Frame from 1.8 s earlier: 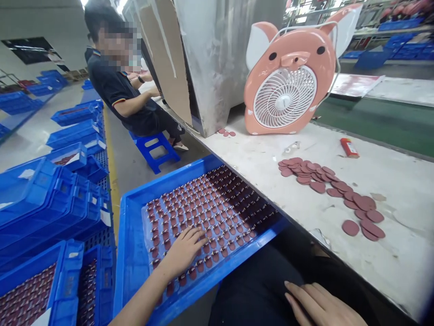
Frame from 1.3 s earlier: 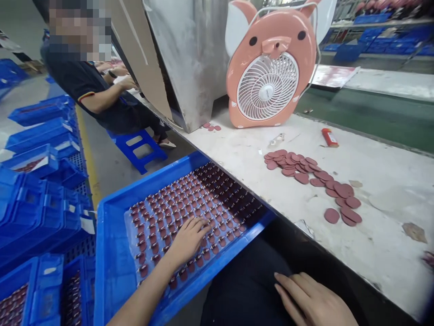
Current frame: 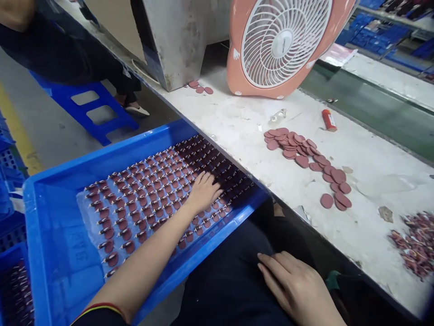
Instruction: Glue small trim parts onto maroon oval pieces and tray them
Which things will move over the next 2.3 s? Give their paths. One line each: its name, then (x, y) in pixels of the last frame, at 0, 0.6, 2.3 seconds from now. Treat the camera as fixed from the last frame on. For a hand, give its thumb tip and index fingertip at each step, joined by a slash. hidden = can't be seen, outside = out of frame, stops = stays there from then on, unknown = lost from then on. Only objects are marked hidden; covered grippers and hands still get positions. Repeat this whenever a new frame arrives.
left hand: (221, 192)/(221, 184) (224, 189)/(225, 181) (326, 189)/(349, 186)
right hand: (266, 266)/(258, 259) (265, 265)/(258, 259) (400, 123)/(399, 122)

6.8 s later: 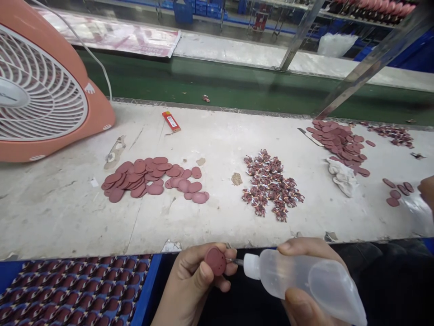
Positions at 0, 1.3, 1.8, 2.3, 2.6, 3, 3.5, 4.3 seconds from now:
translucent glue bottle: (305, 281) (229, 201) stops
maroon oval piece: (216, 262) hidden hidden (230, 277) (229, 288) (228, 285) (227, 280) (217, 280)
small maroon and white trim part: hidden hidden (248, 147) (251, 261) (241, 282) (237, 290) (231, 287) (220, 285)
right hand: (294, 286)/(287, 253) (254, 164)/(251, 160) (243, 151)/(243, 147) (253, 276)/(248, 268) (249, 291)/(239, 287) (247, 297)/(233, 297) (245, 290)/(232, 300) (228, 283)/(219, 298)

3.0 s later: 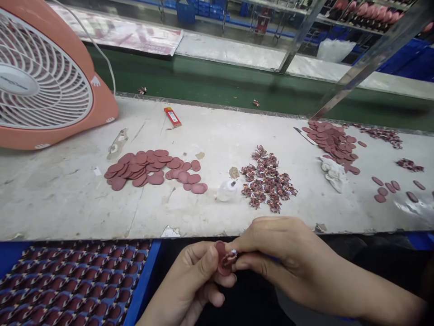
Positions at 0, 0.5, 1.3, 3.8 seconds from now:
maroon oval piece: (222, 258) (221, 255) (212, 256) hidden
small maroon and white trim part: (230, 259) (225, 259) (215, 259) hidden
left hand: (224, 252)/(229, 266) (227, 251)/(230, 261) (214, 247)/(221, 257) (108, 185)/(113, 189)
right hand: (239, 265)/(226, 264) (237, 261)/(226, 269) (222, 257)/(214, 269) (230, 195)/(262, 160)

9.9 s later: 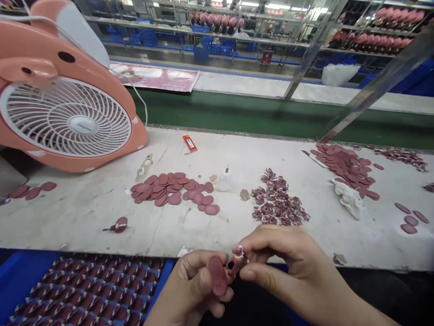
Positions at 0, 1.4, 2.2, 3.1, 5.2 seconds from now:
maroon oval piece: (218, 275) (210, 295) (207, 293) (141, 293) (107, 226)
small maroon and white trim part: (237, 259) (220, 291) (215, 296) (154, 294) (104, 230)
left hand: (214, 265)/(225, 263) (213, 278)/(223, 295) (208, 280)/(221, 284) (148, 283)/(165, 284) (179, 241)/(184, 236)
right hand: (236, 271)/(232, 259) (228, 301)/(223, 302) (223, 302)/(220, 306) (156, 301)/(148, 304) (211, 211)/(212, 217)

